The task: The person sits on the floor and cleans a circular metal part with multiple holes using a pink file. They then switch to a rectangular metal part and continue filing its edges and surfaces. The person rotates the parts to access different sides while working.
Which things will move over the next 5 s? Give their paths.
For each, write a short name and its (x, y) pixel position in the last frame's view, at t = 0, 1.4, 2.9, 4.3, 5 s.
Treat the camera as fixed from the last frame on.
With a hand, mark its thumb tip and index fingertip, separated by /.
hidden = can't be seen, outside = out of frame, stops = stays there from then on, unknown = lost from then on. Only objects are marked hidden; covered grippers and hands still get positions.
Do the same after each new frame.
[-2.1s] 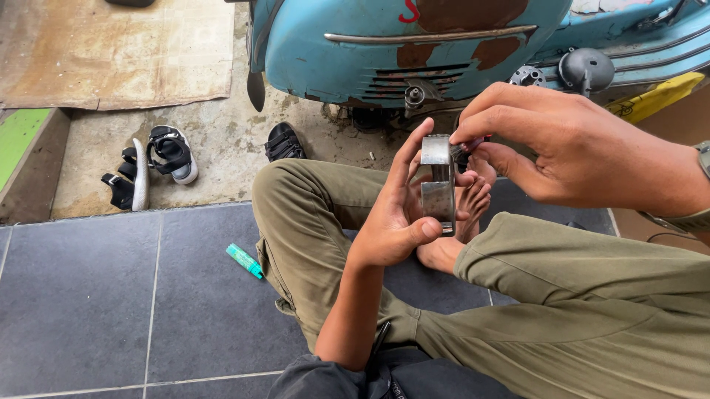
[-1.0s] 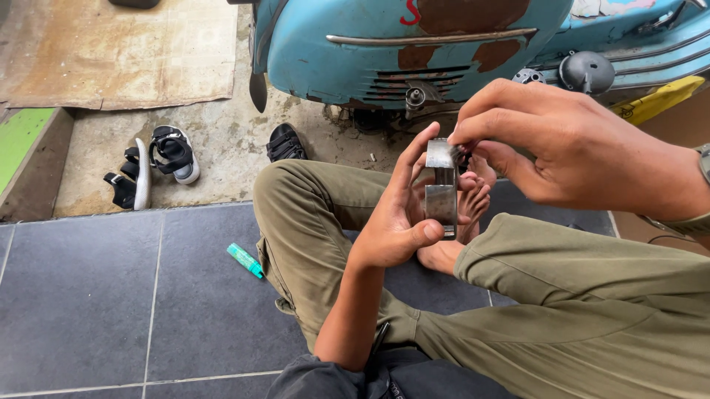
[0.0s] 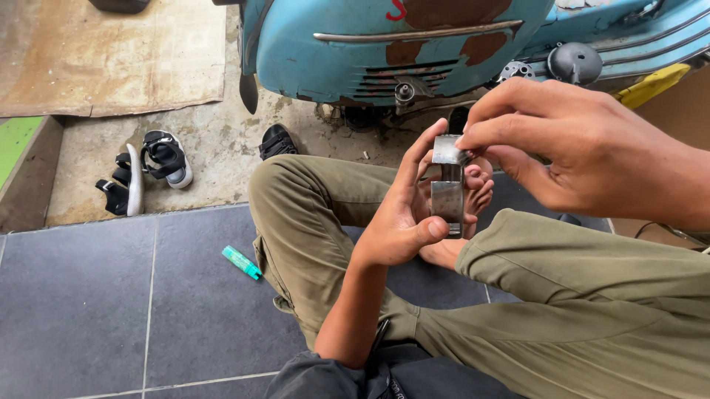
round metal part with holes and tabs: (448, 185) (431, 171) (418, 174) stops
pink-handled file: hidden (481, 97) (464, 103) stops
left hand: (446, 229)/(442, 124) (420, 198)/(430, 120) (405, 201)/(419, 120) (412, 207)/(421, 121) (409, 205)/(420, 121)
right hand: (498, 151)/(467, 144) (474, 138)/(446, 127) (459, 145)/(430, 136) stops

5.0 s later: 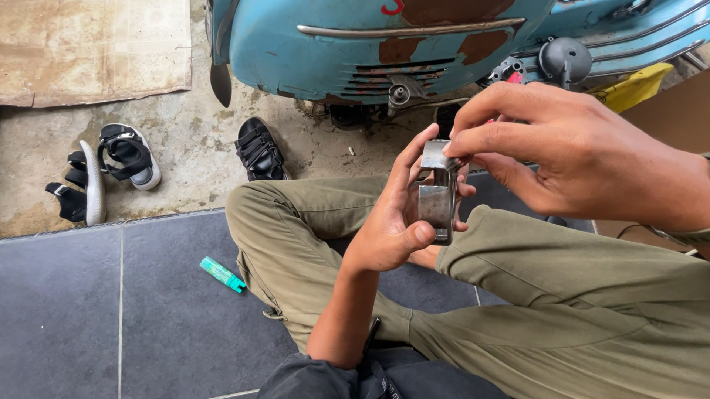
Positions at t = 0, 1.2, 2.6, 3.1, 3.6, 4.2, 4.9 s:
round metal part with holes and tabs: (437, 192) (437, 191) (440, 191) (438, 192) (438, 191) (402, 152) (409, 161)
pink-handled file: (491, 117) (494, 122) (491, 115) (491, 116) (486, 105) (442, 71) (444, 75)
left hand: (433, 229)/(433, 127) (435, 228)/(434, 126) (433, 222)/(436, 129) (431, 224)/(437, 128) (430, 222)/(438, 129) (387, 168)/(392, 106) (398, 179)/(403, 107)
right hand: (487, 157)/(457, 152) (488, 161)/(456, 156) (491, 163)/(452, 153) (489, 162)/(452, 154) (484, 153)/(445, 144) (443, 124)/(401, 111) (449, 130)/(407, 117)

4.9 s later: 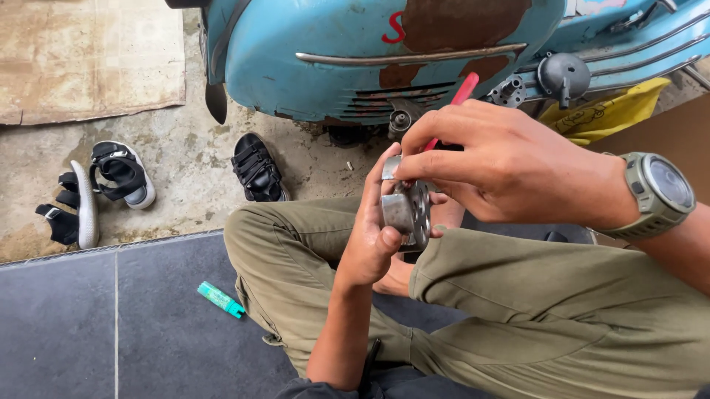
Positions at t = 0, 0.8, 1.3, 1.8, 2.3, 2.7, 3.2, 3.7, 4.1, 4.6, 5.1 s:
round metal part with holes and tabs: (405, 206) (405, 208) (408, 213) (410, 212) (409, 213) (409, 213) (411, 215) (414, 218) (404, 209) (392, 214) (408, 223)
pink-handled file: (440, 131) (446, 142) (449, 140) (452, 139) (450, 137) (443, 147) (452, 141) (448, 134) (458, 147) (448, 140) (452, 152)
left hand: (396, 232)/(396, 146) (397, 233)/(398, 147) (401, 239)/(404, 152) (396, 236)/(407, 153) (392, 238)/(403, 153) (393, 236)/(400, 153) (396, 247)/(406, 154) (399, 246)/(414, 158) (392, 239)/(399, 149) (377, 237)/(395, 154) (395, 250)/(412, 161)
right hand: (445, 181)/(404, 173) (435, 180)/(408, 174) (444, 181)/(412, 171) (438, 174)/(404, 170) (436, 173)/(405, 168) (446, 199)/(404, 186) (448, 190)/(409, 172) (444, 188)/(407, 172) (454, 195)/(420, 184) (432, 176)/(415, 171) (450, 199)/(411, 191)

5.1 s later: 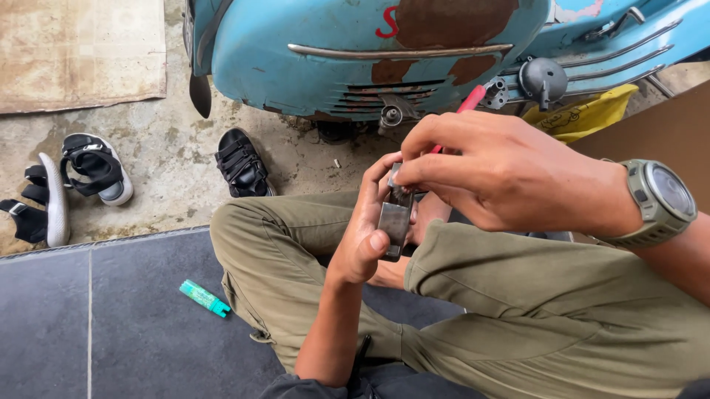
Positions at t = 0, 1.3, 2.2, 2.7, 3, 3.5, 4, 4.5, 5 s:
round metal part with holes and tabs: (396, 213) (477, 220) (456, 115) (449, 141) (453, 146) stops
pink-handled file: (443, 141) (558, 168) (534, 108) (521, 76) (534, 97) (535, 108) (524, 111) stops
left hand: (385, 239)/(399, 153) (472, 244)/(484, 158) (447, 132)/(460, 64) (441, 158)/(457, 89) (447, 167)/(464, 91) (453, 172)/(467, 92) (448, 172)/(463, 91) stops
right hand: (439, 188)/(402, 179) (549, 200)/(515, 195) (493, 78)/(477, 60) (492, 124)/(473, 106) (510, 135)/(483, 121) (511, 146)/(486, 128) (506, 142)/(475, 130) (504, 139)/(476, 127) (509, 142)/(476, 122)

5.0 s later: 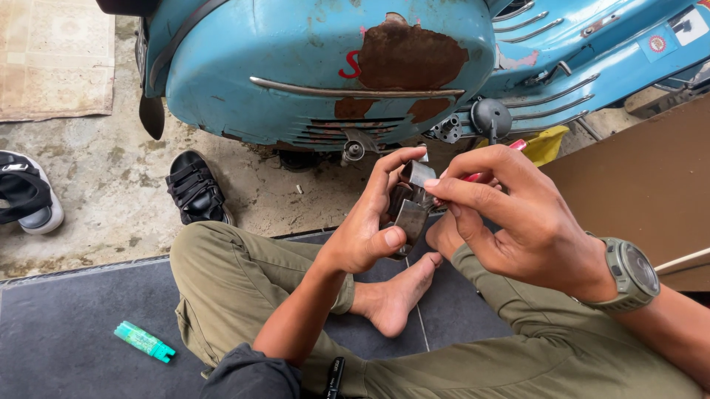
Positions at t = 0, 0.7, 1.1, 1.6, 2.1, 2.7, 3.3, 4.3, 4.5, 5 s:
pink-handled file: (475, 177) (470, 180) (471, 177) (472, 177) (474, 175) (474, 172) (473, 174) (485, 159) (480, 165) (468, 142)
left hand: (404, 236)/(421, 148) (400, 236)/(419, 147) (400, 238)/(418, 147) (399, 239)/(419, 149) (400, 240)/(419, 149) (401, 241)/(419, 149) (399, 243)/(420, 150) (402, 240)/(425, 146) (394, 245)/(424, 152) (390, 238)/(421, 142)
right hand: (461, 205)/(433, 187) (457, 203)/(428, 190) (456, 199)/(430, 182) (457, 199)/(430, 183) (459, 194)/(434, 179) (457, 194)/(431, 179) (457, 194)/(431, 181) (445, 210)/(424, 190) (438, 218)/(417, 188) (443, 187)/(413, 166)

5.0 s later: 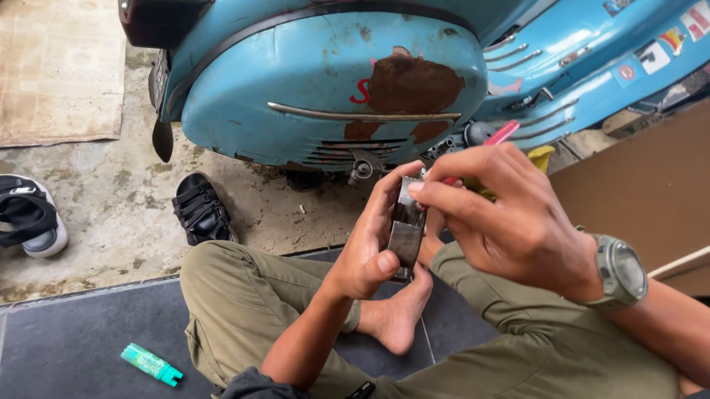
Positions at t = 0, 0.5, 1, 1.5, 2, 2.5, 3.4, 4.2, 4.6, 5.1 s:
left hand: (395, 259)/(419, 166) (393, 241)/(420, 164) (404, 240)/(429, 168) (405, 244)/(429, 168) (407, 242)/(427, 167) (408, 240)/(425, 169) (405, 244)/(423, 168) stops
right hand: (443, 209)/(416, 190) (446, 200)/(425, 182) (448, 208)/(424, 184) (448, 209)/(419, 187) (455, 206)/(420, 187) (452, 203)/(418, 185) stops

